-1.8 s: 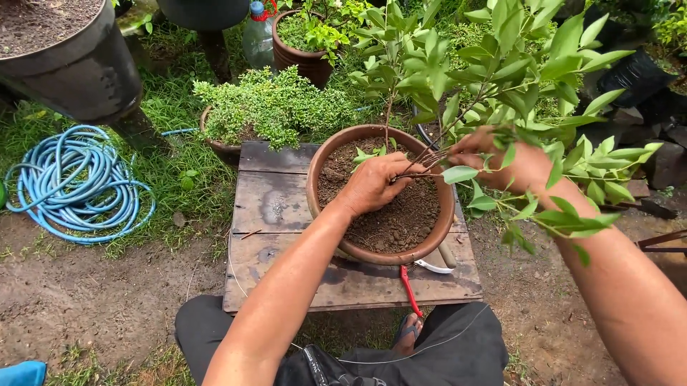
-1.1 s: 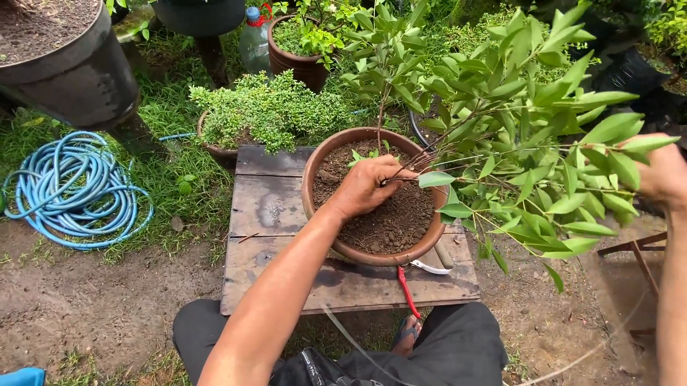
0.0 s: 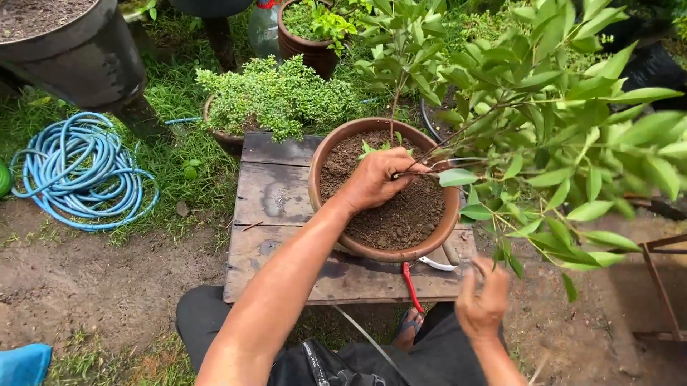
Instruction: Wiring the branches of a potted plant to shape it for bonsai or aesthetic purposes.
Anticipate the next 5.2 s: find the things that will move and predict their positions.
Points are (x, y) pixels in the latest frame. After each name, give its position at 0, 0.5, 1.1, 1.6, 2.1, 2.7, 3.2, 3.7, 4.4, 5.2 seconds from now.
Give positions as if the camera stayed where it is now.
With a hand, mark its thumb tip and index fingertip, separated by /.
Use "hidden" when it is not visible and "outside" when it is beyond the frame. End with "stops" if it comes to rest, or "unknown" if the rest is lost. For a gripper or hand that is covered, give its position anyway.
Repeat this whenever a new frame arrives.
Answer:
thin silver bonsai wire: (451, 191) (440, 173) (438, 173) (439, 175) (431, 177) (441, 173) (442, 169) (447, 175) (447, 173) (441, 175)
right hand: (475, 267)/(480, 256) (450, 177)/(441, 165) (430, 175)/(425, 156) (426, 200)/(424, 177) (466, 215)/(448, 199) (481, 159)/(473, 150) (517, 153)/(488, 162) (467, 167)/(473, 161) (558, 156)/(526, 161) (658, 273)/(654, 276)

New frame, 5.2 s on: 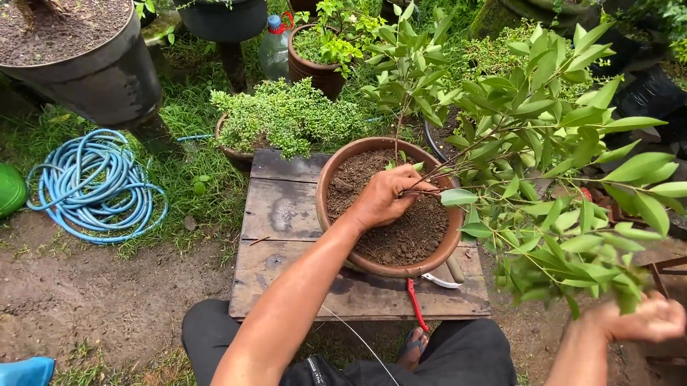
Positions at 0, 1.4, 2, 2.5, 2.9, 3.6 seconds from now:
right hand: (664, 296)/(660, 298) (454, 223)/(466, 209) (451, 210)/(457, 189) (454, 227)/(444, 204) (463, 210)/(458, 190) (446, 219)/(450, 213)

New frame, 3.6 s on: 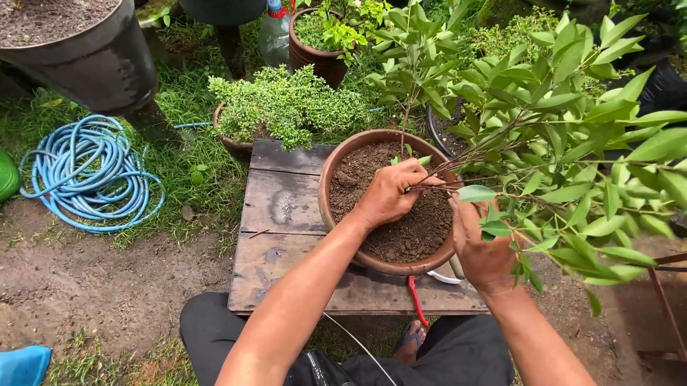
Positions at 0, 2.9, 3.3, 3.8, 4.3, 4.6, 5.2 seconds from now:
left hand: (432, 185)/(437, 186) (447, 191)/(446, 189) (449, 190)/(447, 191) (439, 189)/(449, 183) (437, 188)/(447, 181) (443, 186)/(445, 188) (439, 186)/(450, 179)

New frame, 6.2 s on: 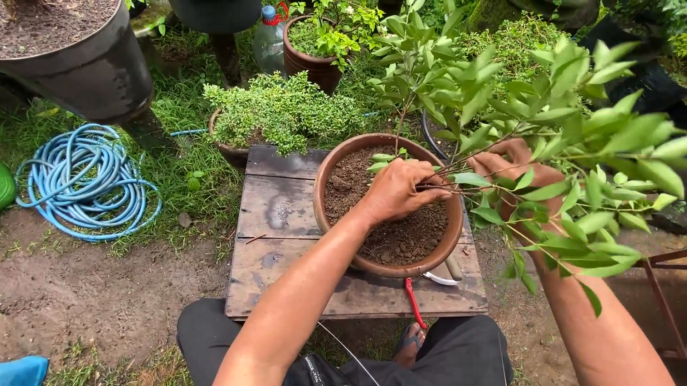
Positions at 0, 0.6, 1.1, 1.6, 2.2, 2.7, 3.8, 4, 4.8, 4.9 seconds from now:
right hand: (473, 159)/(474, 159) (505, 195)/(488, 174) (492, 208)/(483, 213) (621, 204)/(612, 211) (486, 290)/(481, 275) (505, 254)/(509, 235) (479, 232)/(473, 227) (468, 230)/(463, 230) (536, 210)/(515, 184) (510, 206)/(508, 182)

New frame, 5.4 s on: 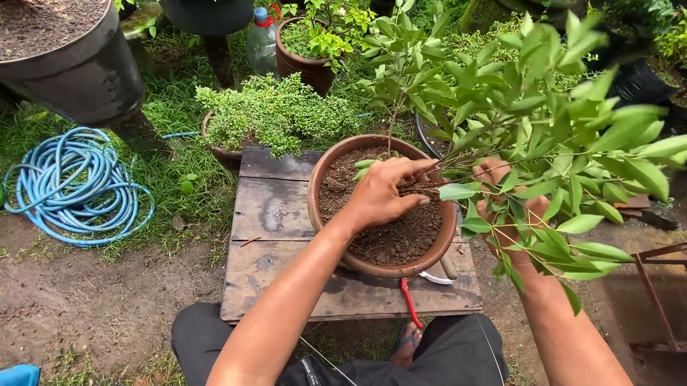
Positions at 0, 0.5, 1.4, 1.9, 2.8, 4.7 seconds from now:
thin silver bonsai wire: (451, 187) (450, 190) (460, 196) (462, 199) (453, 208) (456, 229)
left hand: (429, 202)/(429, 174) (437, 234)/(446, 222) (440, 205)/(458, 198) (452, 210)/(451, 203) (451, 236)/(442, 205) (450, 222)/(448, 199)
right hand: (480, 197)/(479, 174) (481, 204)/(470, 189) (503, 158)/(467, 164) (589, 187)/(567, 175) (476, 260)/(471, 265) (469, 227)/(477, 232)

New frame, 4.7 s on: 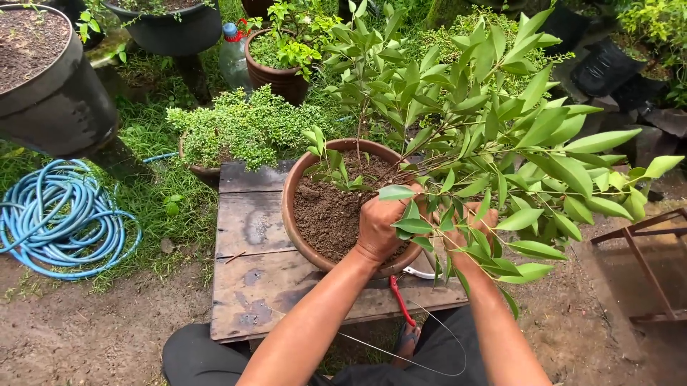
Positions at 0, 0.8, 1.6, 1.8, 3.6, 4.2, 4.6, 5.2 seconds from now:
thin silver bonsai wire: (435, 220) (439, 235) (441, 222) (439, 220) (437, 193) (445, 197) (443, 203) (440, 205)
left hand: (425, 213)/(420, 191) (430, 225)/(419, 190) (413, 198)/(426, 185) (415, 200)/(426, 187) (429, 211)/(431, 189) (432, 217)/(430, 191) (427, 214)/(427, 195) (429, 211)/(428, 190)
right hand: (449, 216)/(457, 221) (471, 230)/(485, 216) (466, 261)/(464, 244) (465, 266)/(455, 241) (472, 168)/(476, 156) (568, 203)/(569, 182) (475, 224)/(479, 224) (490, 259)/(491, 270)

